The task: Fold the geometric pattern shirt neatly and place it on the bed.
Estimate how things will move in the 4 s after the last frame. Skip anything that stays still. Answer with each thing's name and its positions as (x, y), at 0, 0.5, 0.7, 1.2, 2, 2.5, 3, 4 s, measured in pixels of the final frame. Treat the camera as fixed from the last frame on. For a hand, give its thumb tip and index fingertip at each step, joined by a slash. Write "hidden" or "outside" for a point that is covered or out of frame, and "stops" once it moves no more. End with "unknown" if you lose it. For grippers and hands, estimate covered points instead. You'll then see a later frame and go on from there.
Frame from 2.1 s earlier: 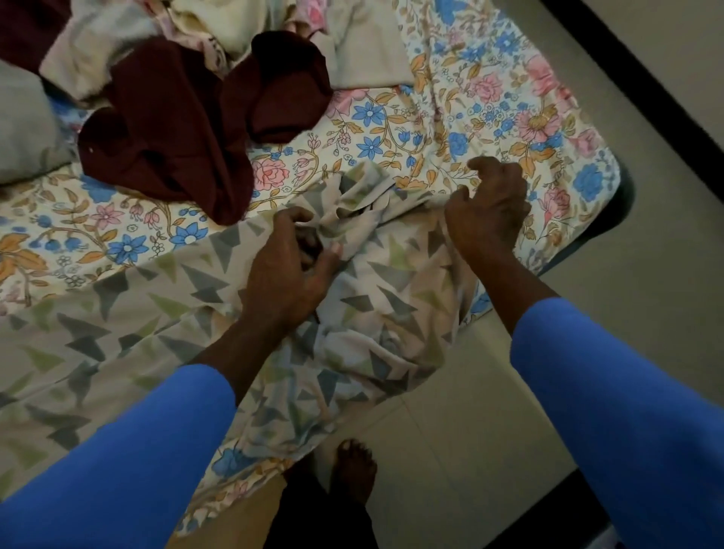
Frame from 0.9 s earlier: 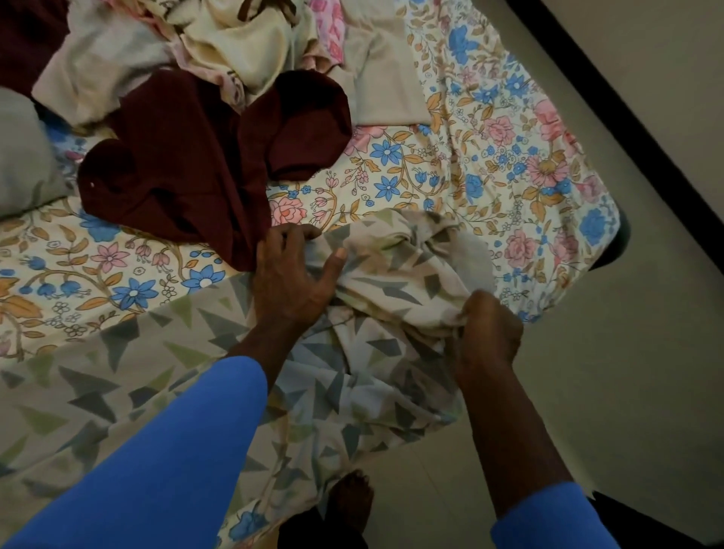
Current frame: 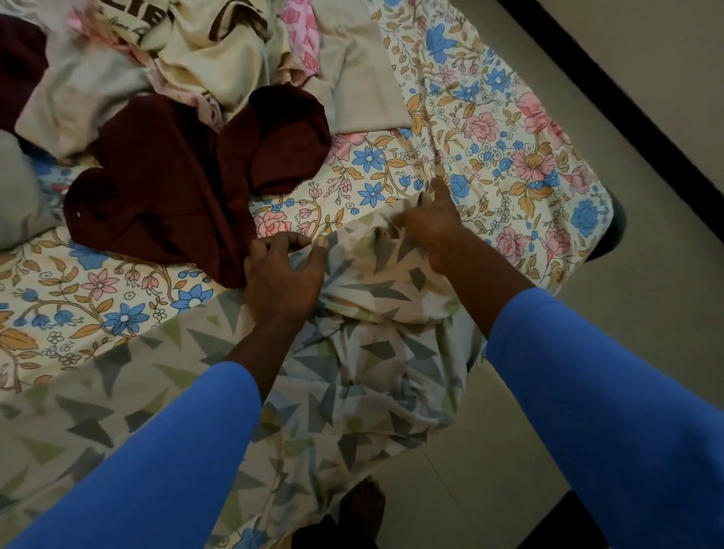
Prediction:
geometric pattern polo shirt: (192, 351) (192, 350) (193, 386) (204, 416) (209, 437) (203, 434) (197, 434) (212, 430)
left hand: (318, 240)/(306, 241) (326, 250)/(306, 236) (354, 326)/(331, 281) (420, 338)/(383, 293) (340, 377)/(341, 363) (346, 360)/(329, 321) (354, 365)/(329, 325) (387, 378)/(374, 362)
right hand: (397, 212)/(425, 186) (407, 257)/(425, 283) (442, 248)/(435, 276) (434, 286)/(417, 287) (460, 320)/(482, 325) (382, 353)/(400, 339) (372, 385)/(385, 396) (456, 330)/(458, 334)

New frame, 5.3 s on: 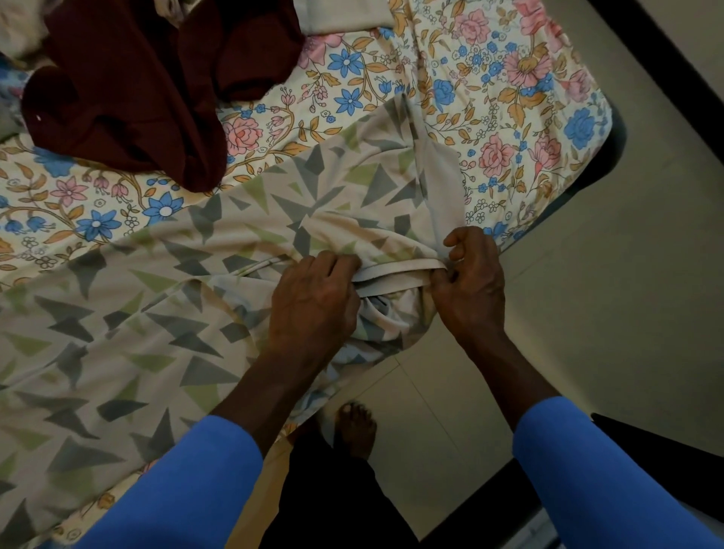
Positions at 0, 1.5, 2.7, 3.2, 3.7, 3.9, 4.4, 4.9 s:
geometric pattern polo shirt: (198, 317) (222, 316) (187, 340) (150, 326) (182, 316) (185, 308) (172, 311) (208, 300)
left hand: (348, 286)/(347, 264) (267, 162)/(254, 165) (308, 347)/(255, 347) (251, 256)/(220, 240) (287, 269)/(234, 230) (308, 288)/(249, 239) (280, 240)/(250, 207) (181, 293)/(176, 283)
right hand: (439, 265)/(450, 244) (398, 75)/(406, 98) (434, 282)/(449, 280) (462, 198)/(457, 199) (437, 179)/(463, 152) (402, 235)/(441, 199) (387, 181)/(420, 125) (433, 215)/(445, 198)

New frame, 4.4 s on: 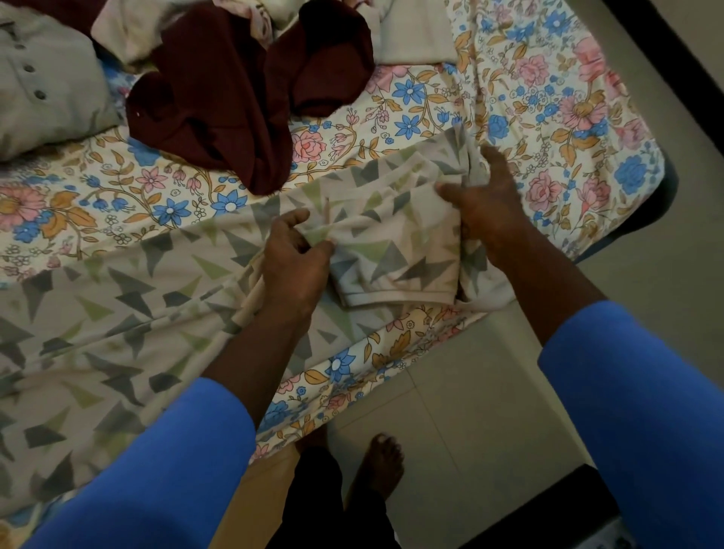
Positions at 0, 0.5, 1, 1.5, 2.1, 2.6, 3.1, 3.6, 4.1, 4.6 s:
geometric pattern polo shirt: (226, 297) (257, 292) (235, 302) (190, 320) (185, 321) (170, 309) (312, 270) (316, 259) (324, 259) (467, 227)
left hand: (331, 245)/(308, 211) (234, 282)/(230, 272) (148, 306)/(139, 305) (96, 321)/(83, 315) outside outside (263, 199)/(265, 201) (175, 276)/(138, 276) (186, 233)/(177, 224) (500, 137)/(499, 145)
right hand: (439, 201)/(475, 154) (476, 239)/(489, 225) (259, 330)/(264, 294) (210, 341)/(240, 285) outside (21, 396)/(18, 425) (338, 317)/(312, 289) (341, 286)/(337, 242) (360, 298)/(361, 269) (529, 233)/(510, 246)

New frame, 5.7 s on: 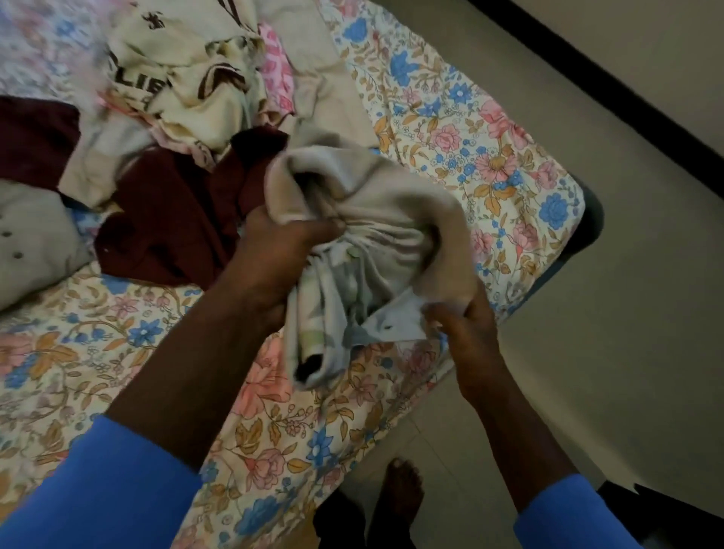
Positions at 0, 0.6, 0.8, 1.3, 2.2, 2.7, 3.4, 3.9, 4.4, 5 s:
geometric pattern polo shirt: (368, 255) (284, 296) (289, 293) (285, 295) (290, 296) (292, 294) (284, 285) (288, 290) (293, 287) (294, 288)
left hand: (338, 225)/(336, 214) (239, 314)/(237, 317) (270, 321)/(270, 314) (270, 314)/(269, 314) (281, 324)/(283, 315) (274, 311)/(276, 320) (261, 291)/(261, 281) (271, 289)/(267, 290) (278, 295)/(281, 286) (276, 291)/(275, 290)
right hand: (425, 302)/(449, 268) (292, 297)/(308, 332) (274, 302)/(307, 326) (299, 318)/(301, 317) (287, 329)/(287, 318) (292, 323)/(290, 320) (267, 264)/(286, 294) (281, 303)/(283, 300) (295, 296)/(287, 298) (283, 297)/(281, 297)

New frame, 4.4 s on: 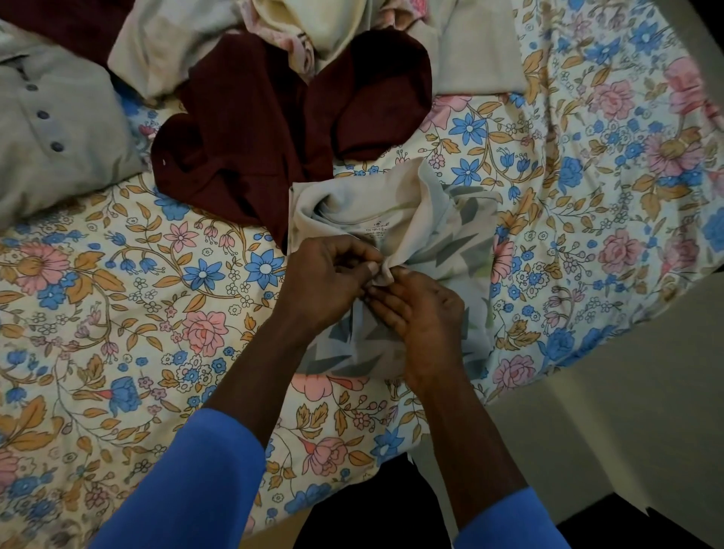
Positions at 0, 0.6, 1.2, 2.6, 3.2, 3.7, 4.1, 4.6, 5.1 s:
geometric pattern polo shirt: (394, 263) (393, 261) (380, 273) (390, 268) (387, 266) (393, 261) (409, 260) (394, 271) (394, 271)
left hand: (372, 267)/(378, 258) (373, 263)/(372, 262) (301, 210)/(283, 201) (289, 179)/(307, 176) (328, 219)/(308, 176) (334, 202)/(321, 165) (404, 204)/(396, 193) (280, 180)/(278, 194) (332, 202)/(325, 190)
right hand: (396, 275)/(384, 274) (375, 270)/(373, 269) (462, 239)/(481, 226) (489, 207)/(465, 195) (443, 236)/(481, 199) (451, 197)/(463, 174) (469, 153)/(475, 142) (482, 228)/(491, 245) (486, 235)/(491, 247)

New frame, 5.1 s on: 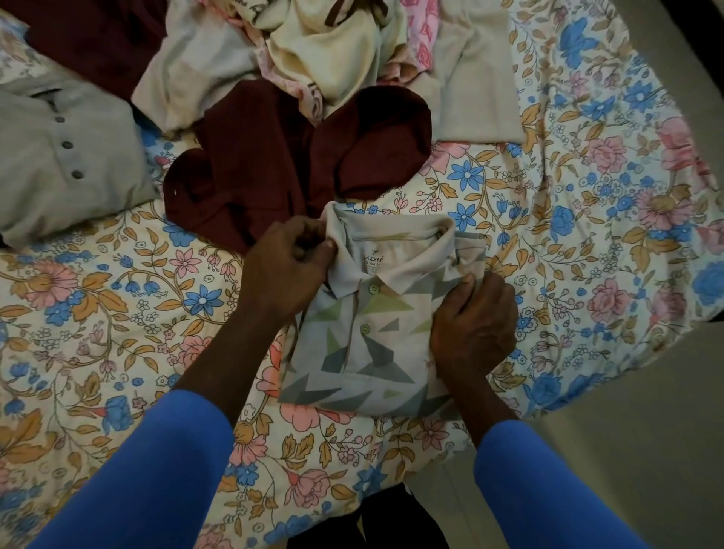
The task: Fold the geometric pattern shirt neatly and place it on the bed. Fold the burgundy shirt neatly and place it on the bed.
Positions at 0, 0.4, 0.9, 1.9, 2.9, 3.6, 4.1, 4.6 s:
geometric pattern polo shirt: (382, 315) (382, 311) (384, 317) outside outside outside stops
burgundy shirt: (288, 158) (288, 158) (288, 158) (288, 158) (288, 158) (113, 104) hidden hidden
left hand: (330, 241)/(324, 228) (284, 226)/(269, 209) (341, 309)/(328, 298) outside outside (36, 295)/outside unknown
right hand: (477, 279)/(482, 289) (478, 277)/(484, 285) (427, 311)/(441, 295) outside (82, 164)/(124, 140) (133, 119)/(96, 104) unknown

